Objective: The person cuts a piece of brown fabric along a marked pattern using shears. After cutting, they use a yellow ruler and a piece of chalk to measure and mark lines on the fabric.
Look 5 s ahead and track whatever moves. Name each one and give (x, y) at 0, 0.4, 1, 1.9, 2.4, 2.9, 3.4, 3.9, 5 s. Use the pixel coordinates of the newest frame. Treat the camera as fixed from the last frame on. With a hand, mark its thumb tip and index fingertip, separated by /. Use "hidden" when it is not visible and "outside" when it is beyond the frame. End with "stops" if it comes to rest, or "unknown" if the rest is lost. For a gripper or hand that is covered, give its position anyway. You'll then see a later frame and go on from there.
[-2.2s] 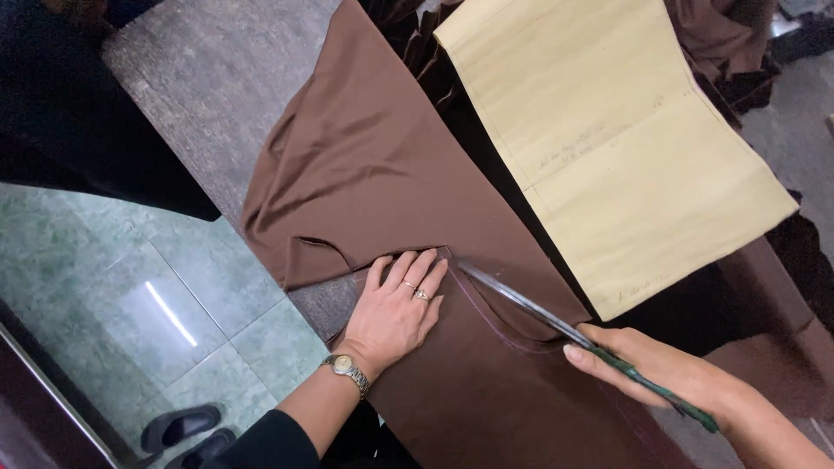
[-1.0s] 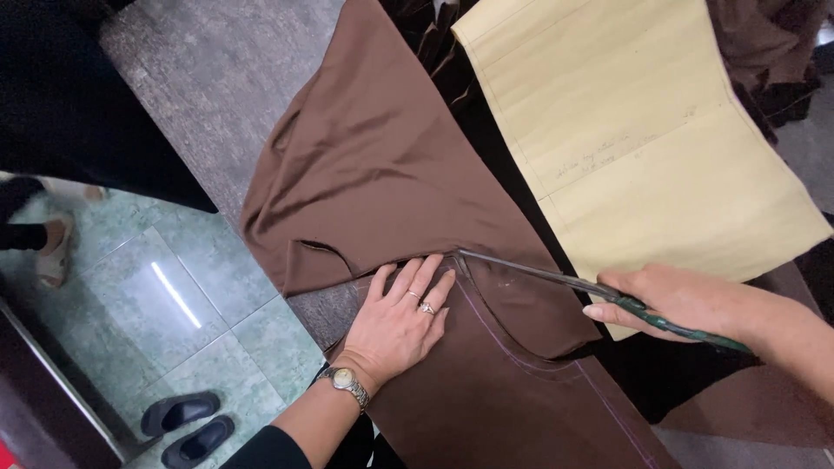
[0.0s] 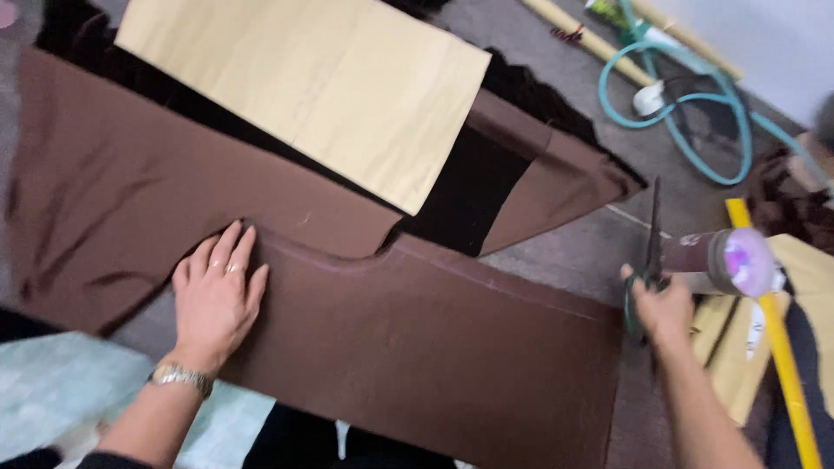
green-handled metal shears: (650, 267) (636, 222) stops
small white tailor's chalk: hidden hidden hidden (767, 270) (792, 343) (772, 380) (768, 357) outside hidden
long yellow ruler: (778, 336) (778, 336) (778, 336) (778, 336) (778, 336) (778, 336) (778, 336) outside hidden
left hand: (265, 270)/(250, 230) (222, 298)/(208, 262) (347, 316)/(344, 282) (395, 331)/(398, 302) (389, 347)/(396, 319) (397, 363)/(406, 339) (472, 395)/(478, 370) (595, 409)/(600, 386) (647, 381)/(630, 361)
right hand: (628, 272)/(654, 279) (617, 234)/(653, 222) (771, 253)/(767, 247) (764, 271)/(773, 272) (794, 349)/(798, 340) (769, 389)/(770, 375) (772, 369)/(769, 356) outside/(829, 384) unknown

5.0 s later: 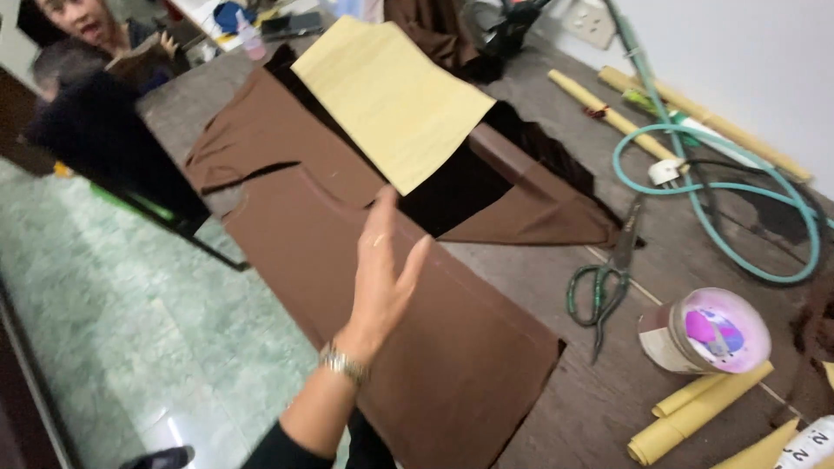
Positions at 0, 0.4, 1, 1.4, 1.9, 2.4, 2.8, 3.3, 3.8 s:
small white tailor's chalk: hidden (608, 396) (660, 363) (680, 312) (602, 301) (606, 283) (649, 289) (576, 289) (577, 290)
long yellow ruler: hidden (551, 335) (417, 290) (425, 357) (442, 388) (400, 390) (418, 399) (435, 394) (446, 392)
left hand: (428, 248)/(398, 201) (500, 350)/(503, 324) (411, 305)/(415, 313) (421, 377)/(425, 377) (439, 413)/(440, 410) (393, 422)/(398, 419) (412, 425)/(416, 419) (429, 421)/(433, 412) (440, 418)/(445, 422)

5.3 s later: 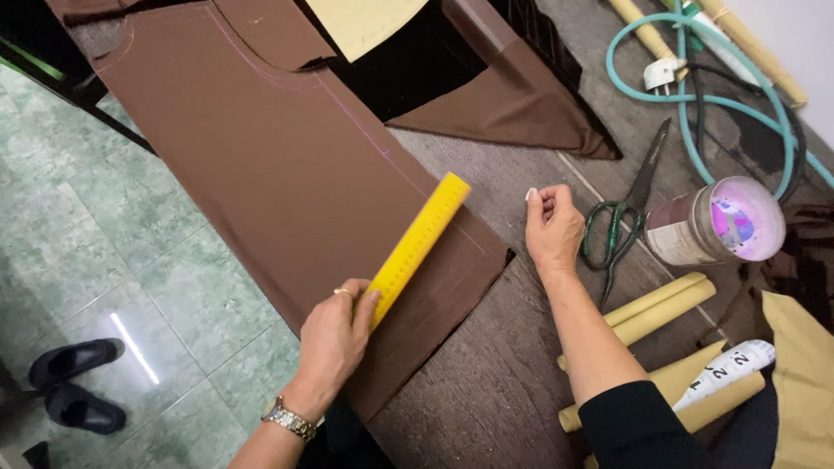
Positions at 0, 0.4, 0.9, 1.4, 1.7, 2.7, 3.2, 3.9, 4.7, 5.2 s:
small white tailor's chalk: (532, 194) (530, 197) (533, 195) (533, 195) (533, 196) (512, 270) hidden hidden hidden hidden
long yellow ruler: (388, 279) (405, 281) (439, 273) (444, 283) stops
left hand: (374, 295)/(374, 296) (385, 294)/(386, 293) (426, 302)/(423, 265) (428, 309)/(430, 274) (427, 309)/(431, 275) (429, 310)/(436, 277) (429, 309)/(437, 276) (428, 310)/(435, 279) (426, 307)/(430, 284) (426, 308)/(433, 277)
right hand: (532, 193)/(541, 204) (532, 196)/(540, 207) (534, 194)/(543, 206) (535, 193)/(544, 205) (536, 194)/(544, 204) (515, 276)/(518, 273) (505, 269)/(508, 263) (512, 255)/(511, 245) (510, 260)/(507, 250) (509, 259)/(506, 250)

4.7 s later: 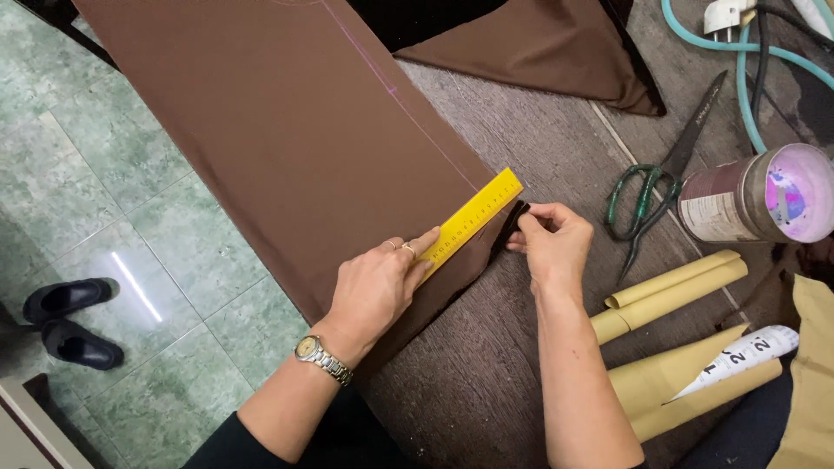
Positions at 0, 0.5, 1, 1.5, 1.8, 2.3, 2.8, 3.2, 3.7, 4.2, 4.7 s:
long yellow ruler: (446, 240) (448, 238) (449, 238) (446, 240) (401, 275) (397, 292) (394, 291) (395, 291) (393, 292) (349, 331) (342, 336)
left hand: (428, 267)/(434, 242) (428, 268)/(438, 235) (429, 268)/(437, 236) (426, 269)/(435, 234) (380, 304)/(393, 268) (374, 319)/(388, 284) (372, 317)/(383, 285) (373, 318)/(384, 288) (373, 319)/(383, 290) (327, 357)/(343, 324) (322, 359)/(336, 326)
right hand: (524, 221)/(521, 210) (523, 220)/(521, 210) (505, 238)/(503, 228) (483, 264)/(479, 258) (488, 264)/(485, 255) (487, 263)/(486, 254) (485, 260)/(482, 252) (467, 281)/(463, 271) (430, 314)/(427, 309) (438, 312)/(436, 303) (437, 311)/(435, 304)

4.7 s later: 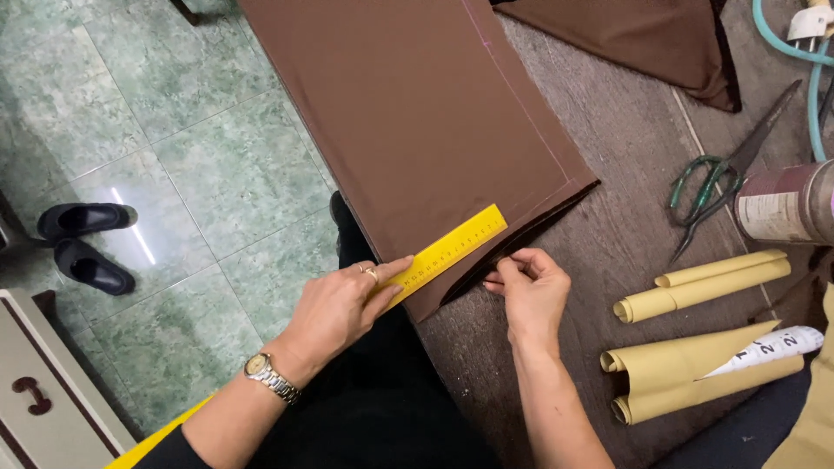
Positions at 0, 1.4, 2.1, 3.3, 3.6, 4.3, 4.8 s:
small white tailor's chalk: hidden hidden hidden hidden hidden (385, 315) (539, 261)
long yellow ruler: (417, 271) (415, 273) (410, 274) (373, 294) (372, 294) (375, 291) (376, 304)
left hand: (397, 289)/(411, 262) (397, 287)/(412, 260) (393, 287)/(408, 260) (363, 299)/(380, 272) (364, 301)/(380, 274) (367, 300)/(379, 272) (355, 313)/(377, 283)
right hand: (503, 264)/(501, 257) (501, 263)/(501, 258) (457, 293)/(454, 288) (463, 287)/(461, 282) (466, 286)/(464, 279) (387, 319)/(388, 323) (544, 269)/(541, 265)

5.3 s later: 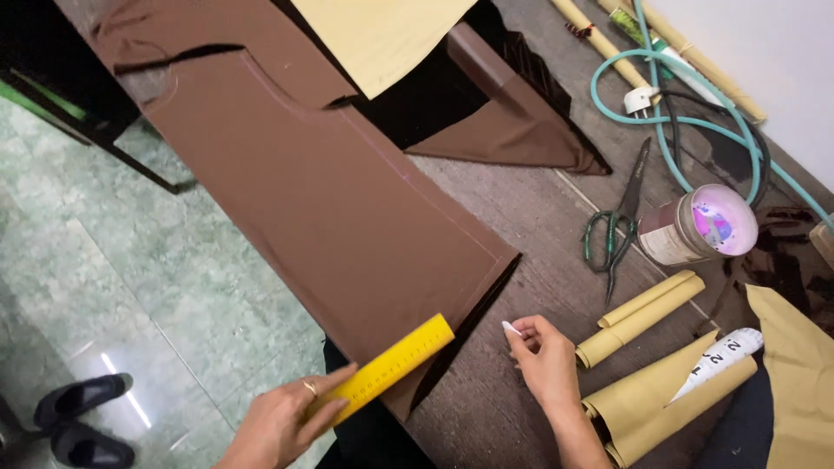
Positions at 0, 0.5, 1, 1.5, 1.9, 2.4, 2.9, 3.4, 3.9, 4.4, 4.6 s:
small white tailor's chalk: (509, 327) (518, 277) (422, 312) (456, 336) (517, 360) (518, 328) (444, 244) (501, 251) (546, 222) (544, 230) (556, 237)
long yellow ruler: (358, 384) (101, 227) (180, 296) (282, 325) (358, 324) (347, 274) (291, 157) (294, 146) (353, 130) (369, 137) (370, 138)
left hand: (341, 399)/(354, 365) (80, 216)/(77, 224) (138, 290)/(140, 291) (292, 322)/(296, 320) (379, 323)/(378, 329) (380, 279)/(389, 296) (333, 193)/(346, 198) (322, 166)/(332, 178) (388, 156)/(390, 168) (399, 161)/(402, 171) (399, 161)/(401, 170)
right hand: (509, 330)/(512, 333) (516, 283)/(518, 285) (423, 317)/(427, 320) (459, 343)/(464, 347) (520, 367)/(521, 371) (518, 335)/(521, 338) (442, 250)/(443, 258) (500, 253)/(499, 257) (547, 224)/(550, 230) (544, 232)/(547, 238) (548, 237)/(554, 241)

